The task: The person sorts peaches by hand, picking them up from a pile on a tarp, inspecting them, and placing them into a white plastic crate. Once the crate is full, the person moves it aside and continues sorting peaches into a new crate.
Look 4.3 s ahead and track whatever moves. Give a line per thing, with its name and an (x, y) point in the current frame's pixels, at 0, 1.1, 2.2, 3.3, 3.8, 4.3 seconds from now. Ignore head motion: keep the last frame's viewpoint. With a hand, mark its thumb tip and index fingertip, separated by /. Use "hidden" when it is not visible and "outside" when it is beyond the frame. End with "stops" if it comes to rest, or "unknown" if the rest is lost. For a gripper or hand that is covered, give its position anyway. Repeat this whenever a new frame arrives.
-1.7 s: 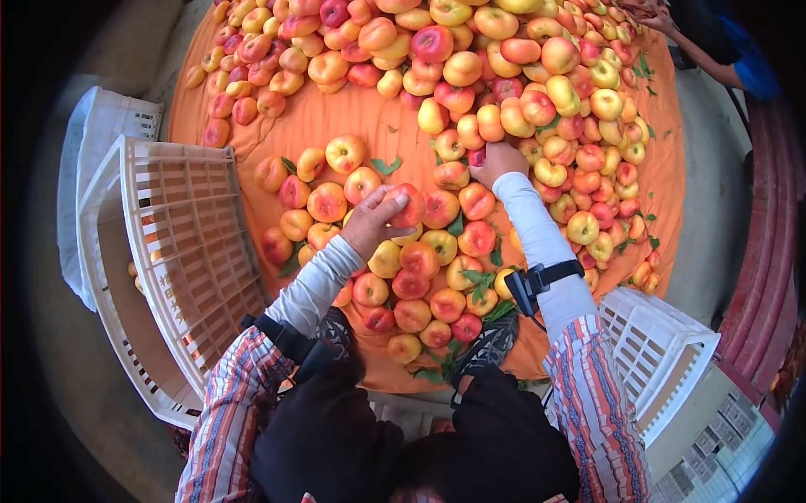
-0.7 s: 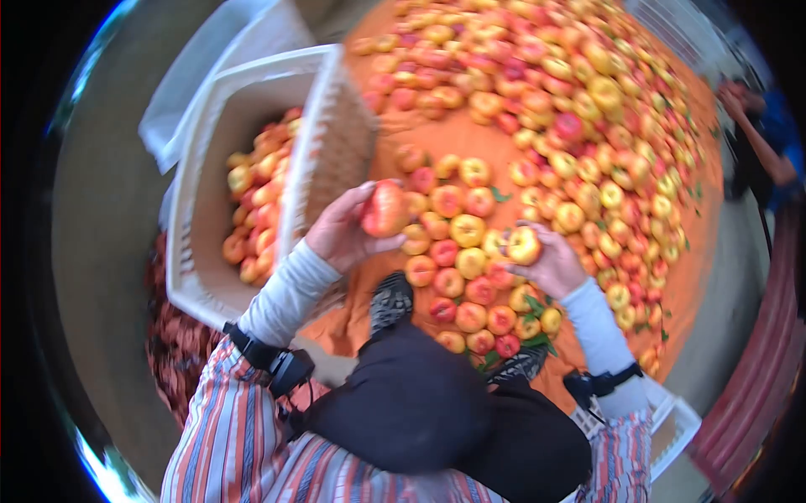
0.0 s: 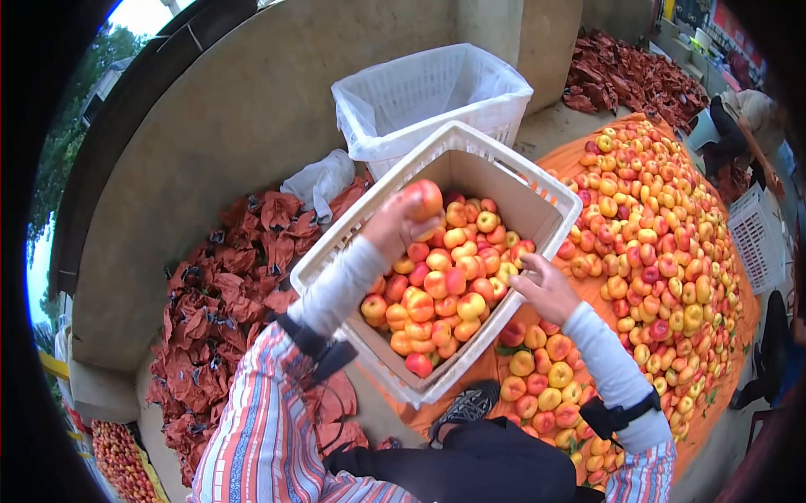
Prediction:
large yellow peach: (668, 385) (668, 385) (646, 395) (642, 436) (655, 376) (399, 100)
left hand: (417, 195)/(427, 189) (628, 365)/(633, 364) (639, 393)/(637, 383) (625, 437)/(637, 424) (654, 371)/(644, 364) (398, 106)/(392, 100)
right hand: (511, 280)/(521, 259) (629, 414)/(632, 412) (647, 398)/(639, 389) (622, 439)/(638, 432) (632, 440)/(631, 429) (592, 460)/(593, 454)

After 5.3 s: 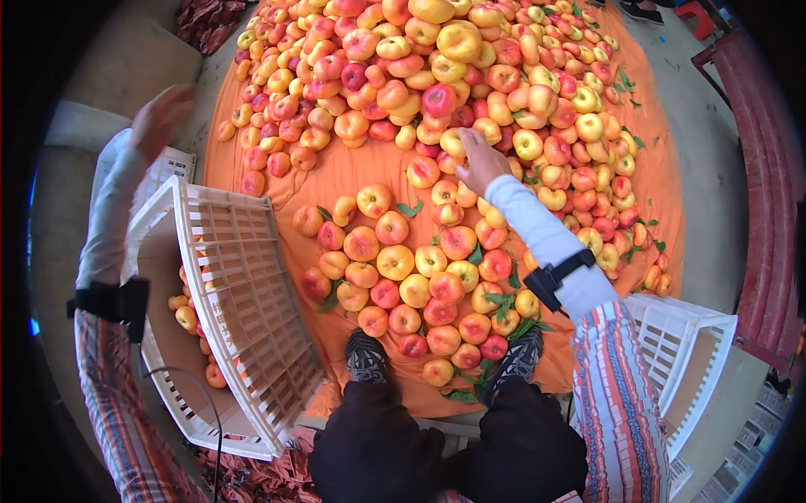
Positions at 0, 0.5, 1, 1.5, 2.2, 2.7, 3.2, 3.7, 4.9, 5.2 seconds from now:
red and yellow peach: (450, 162) (448, 162) (448, 162) (444, 194) (451, 228) (520, 222) (533, 225) (533, 232) (645, 239) (638, 231)
orange-yellow flat peach: (456, 142) (473, 150) (502, 166) (480, 203) (473, 262) (463, 261) (452, 267) (448, 267) (451, 227) (449, 228)
left hand: (187, 105)/(189, 90) (445, 179)/(437, 151) (455, 165)/(450, 147) (445, 198)/(441, 180) (446, 238)/(439, 208) (453, 258)/(467, 247) (449, 258)/(457, 253) (444, 259)/(454, 253) (450, 211)/(451, 204) (446, 211)/(449, 207)
right hand: (458, 164)/(463, 133) (475, 163)/(486, 138) (518, 166)/(507, 168) (501, 203)/(484, 195) (467, 233)/(458, 221) (535, 221)/(497, 216) (562, 219)/(524, 216) (553, 224)/(526, 219) (639, 241)/(652, 239) (633, 233)/(646, 226)

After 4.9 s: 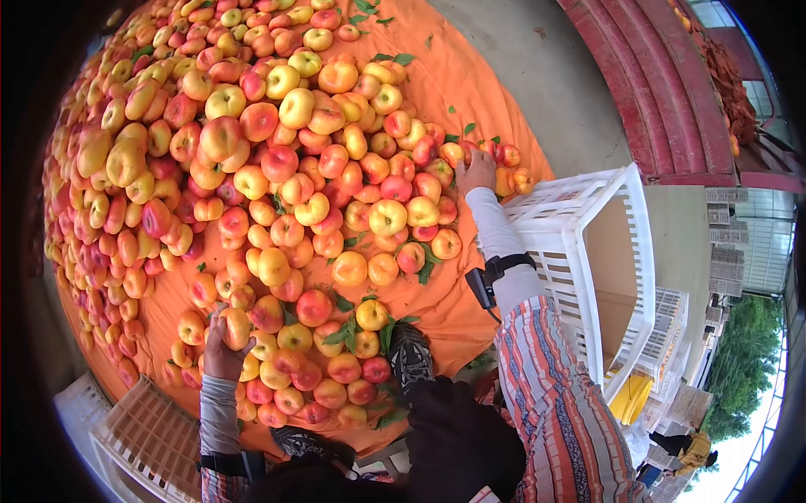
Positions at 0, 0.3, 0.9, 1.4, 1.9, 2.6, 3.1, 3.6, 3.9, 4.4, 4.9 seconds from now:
orange-yellow flat peach: (234, 327) (235, 328) (232, 326) (227, 381) (253, 421) (198, 467) outside hidden hidden hidden hidden
red flat peach: hidden hidden (431, 153) (277, 323) (228, 390) (167, 442) outside hidden hidden hidden hidden
yellow-orange peach: hidden hidden (461, 141) (283, 292) (218, 371) (186, 436) outside hidden hidden hidden hidden
orange-red flat peach: hidden hidden hidden hidden hidden hidden (204, 319) (204, 319) (204, 319) (221, 297) (189, 315)
left hand: (219, 321)/(224, 303) (218, 321)/(226, 305) (209, 320)/(223, 302) (199, 385)/(211, 350) (225, 401)/(230, 365) (190, 444)/(162, 431) outside unknown
right hand: (457, 162)/(473, 148) (446, 158)/(461, 137) (478, 136)/(451, 134) (286, 272)/(260, 291) (214, 363)/(207, 359) (241, 413)/(224, 385) (253, 259)/(255, 234) (247, 247)/(247, 207) (262, 274)/(246, 235) (254, 295)/(236, 249) (256, 298)/(232, 251)

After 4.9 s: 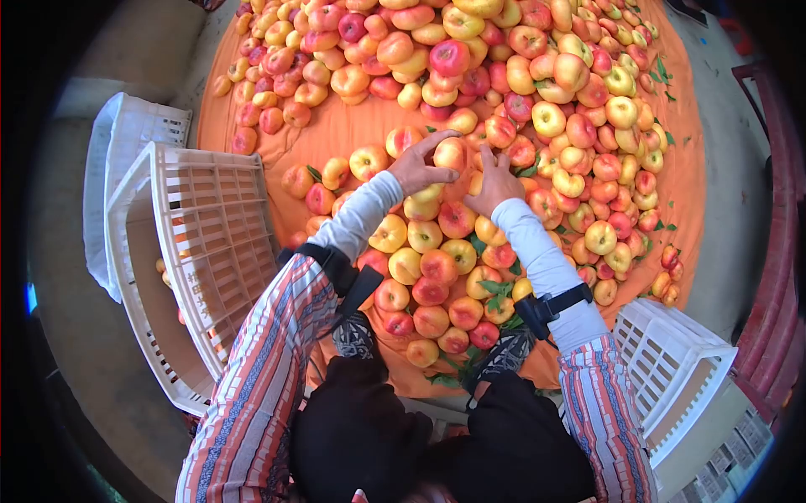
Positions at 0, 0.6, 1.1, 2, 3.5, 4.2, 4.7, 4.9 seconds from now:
orange-red flat peach: (451, 156) (433, 168) (366, 179) (121, 296) hidden hidden hidden hidden
pale yellow-pink peach: (427, 191) (412, 209) (365, 243) (117, 322) hidden hidden hidden hidden
orange-red flat peach: (482, 160) (487, 165) (438, 167) (109, 283) hidden hidden hidden hidden
small orange peach: (475, 184) (508, 198) (430, 213) (104, 308) hidden hidden hidden hidden
yellow flat peach: (461, 122) (461, 122) (461, 122) (461, 122) (487, 142) (419, 174) (420, 195) (385, 179)
small red-orange peach: hidden hidden hidden hidden (525, 208) (430, 203) (418, 233) (387, 223)
red flat peach: hidden hidden hidden hidden (520, 179) (470, 182) (455, 203) (416, 190)
left hand: (456, 173)/(458, 131) (413, 157)/(438, 166) (370, 164)/(406, 158) (110, 299)/(110, 283) (484, 127)/(489, 136) (409, 166)/(441, 173) (410, 186)/(440, 190) (377, 173)/(401, 171)
right hand: (471, 199)/(487, 148) (522, 160)/(494, 158) (425, 171)/(449, 157) (487, 164)/(507, 142) (539, 169)/(517, 163) (454, 192)/(470, 163) (454, 205)/(463, 182) (502, 166)/(514, 154)

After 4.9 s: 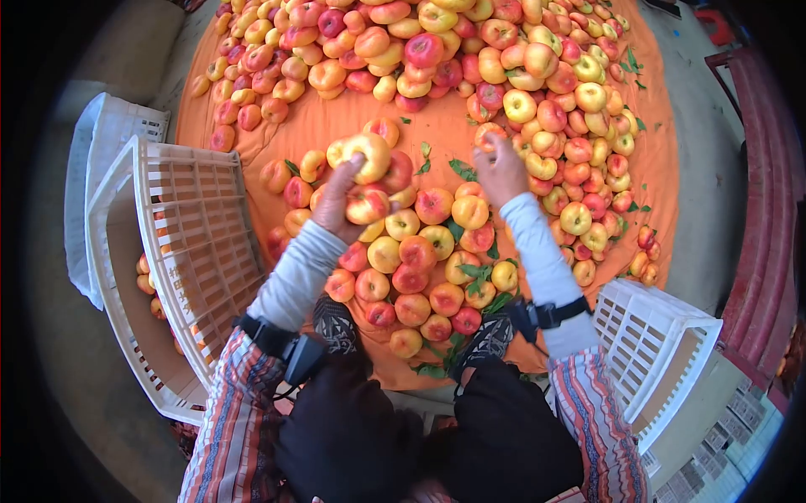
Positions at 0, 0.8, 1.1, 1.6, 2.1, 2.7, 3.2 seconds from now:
red flat peach: (394, 171) (122, 294) (132, 282) (142, 278) (151, 287) (139, 315) (130, 347)
blemished yellow-red peach: hidden (394, 197) (391, 197) (370, 199) (368, 198) (488, 284) hidden
left hand: (357, 155)/(379, 154) (116, 296)/(114, 290) (129, 291)/(125, 275) (134, 284)/(141, 272) (139, 286)/(152, 269) (138, 321)/(134, 295) (118, 347)/(126, 337)
right hand: (475, 150)/(487, 139) (440, 169)/(452, 141) (388, 209)/(391, 183) (387, 185)/(367, 184) (391, 177)/(365, 182) (511, 269)/(492, 260) (546, 375)/(527, 356)

